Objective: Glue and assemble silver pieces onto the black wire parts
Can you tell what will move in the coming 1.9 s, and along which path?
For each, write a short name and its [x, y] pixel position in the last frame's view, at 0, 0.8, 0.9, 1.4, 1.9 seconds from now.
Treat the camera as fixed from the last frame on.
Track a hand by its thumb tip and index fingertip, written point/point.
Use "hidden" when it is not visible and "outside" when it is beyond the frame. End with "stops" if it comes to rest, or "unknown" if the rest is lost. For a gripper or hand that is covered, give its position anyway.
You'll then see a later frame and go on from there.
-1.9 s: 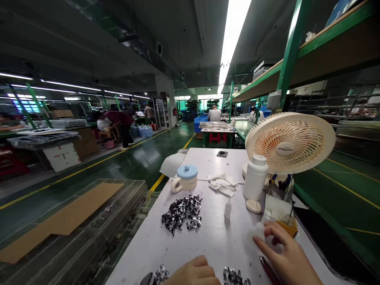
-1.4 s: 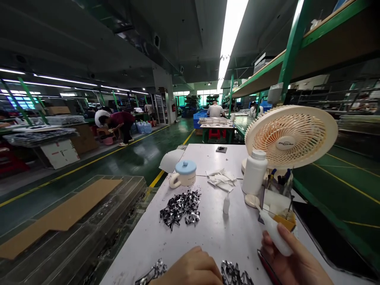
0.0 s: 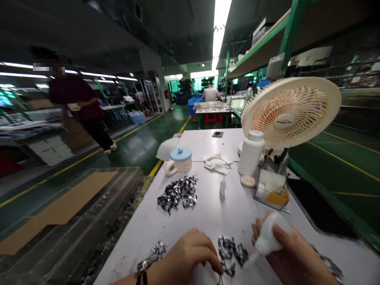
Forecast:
white glue squeeze bottle: [270, 235] [263, 254] [263, 255] [263, 257] [263, 259]
black V-shaped wire part: [220, 280] outside stops
left hand: outside/[221, 281] outside/[228, 277] stops
right hand: [274, 230]/[265, 233] [255, 254]/[264, 260] [253, 255]/[264, 262] [252, 259]/[262, 266] [252, 263]/[264, 269]

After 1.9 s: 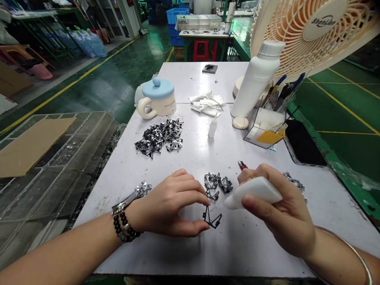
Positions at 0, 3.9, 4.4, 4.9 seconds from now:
black V-shaped wire part: [211, 219] hidden hidden [202, 205]

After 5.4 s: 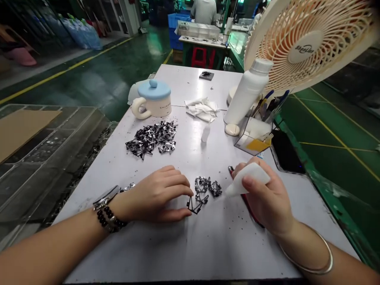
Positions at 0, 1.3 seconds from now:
white glue squeeze bottle: [248, 178] [240, 185]
right hand: [244, 177]/[250, 182] [234, 187]/[243, 191]

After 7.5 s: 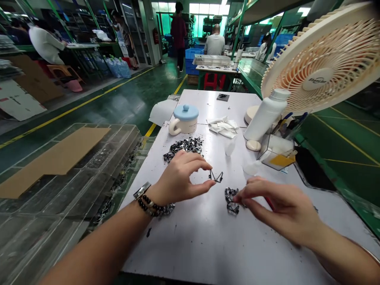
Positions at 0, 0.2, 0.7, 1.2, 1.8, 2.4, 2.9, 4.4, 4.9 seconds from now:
black V-shaped wire part: [216, 177] [226, 191] [231, 206] [231, 206] [231, 206] [232, 207] [231, 208] [233, 205] [231, 200]
left hand: [213, 181]/[211, 170] [225, 195]/[223, 184] [232, 208]/[228, 200] [234, 208]/[227, 202] [235, 210]/[227, 204] [236, 210]/[228, 203] [237, 214]/[229, 204] [231, 209]/[227, 200] [226, 201]/[226, 193]
right hand: [246, 203]/[240, 202] [256, 197]/[253, 193] [237, 202]/[234, 203] [236, 205]/[235, 204] [238, 206]/[236, 205] [241, 206]/[235, 207] [239, 206]/[235, 209] unknown

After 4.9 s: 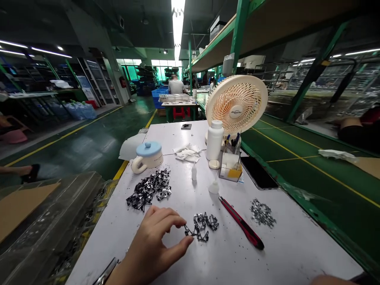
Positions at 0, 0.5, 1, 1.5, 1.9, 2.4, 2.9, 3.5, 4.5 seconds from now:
black V-shaped wire part: [191, 231] [192, 236] [198, 253] [200, 268] [201, 278] [201, 277] [202, 271] [200, 262] [202, 260]
thin black rod tool: hidden hidden hidden hidden [207, 235] [207, 235] [260, 149] [251, 179] hidden
left hand: [187, 234]/[184, 226] [185, 242]/[188, 231] [193, 259]/[194, 245] [197, 281]/[195, 259] outside/[197, 268] outside/[197, 267] [198, 283]/[195, 264] [196, 270]/[195, 257] [200, 271]/[197, 252]

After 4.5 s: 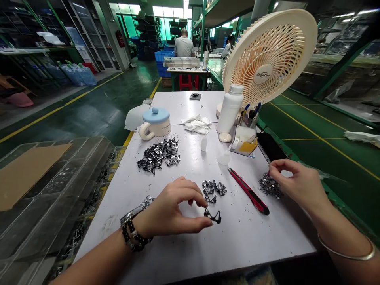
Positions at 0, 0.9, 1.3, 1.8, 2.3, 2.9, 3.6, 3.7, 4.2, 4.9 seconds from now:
black V-shaped wire part: [213, 216] [214, 213] [216, 216] [217, 219] [218, 219] [221, 226] [225, 223] [224, 222] stops
small silver piece: hidden [236, 205] [228, 215] [225, 216] [225, 217] [227, 226] hidden hidden hidden hidden
left hand: [210, 224]/[208, 209] [214, 223]/[209, 206] [215, 227]/[211, 207] [215, 228]/[212, 210] [216, 228]/[213, 210] [219, 234]/[216, 214] [219, 236]/[220, 206] [221, 236]/[222, 204] [225, 225]/[226, 224] [227, 224]/[224, 227]
right hand: [271, 169]/[270, 169] [248, 210]/[245, 206] [235, 221]/[230, 216] [232, 218]/[227, 214] [230, 220]/[227, 217] [229, 228]/[234, 228] [232, 228]/[235, 210] [232, 226]/[234, 210] [229, 223]/[228, 214] [229, 223]/[230, 212]

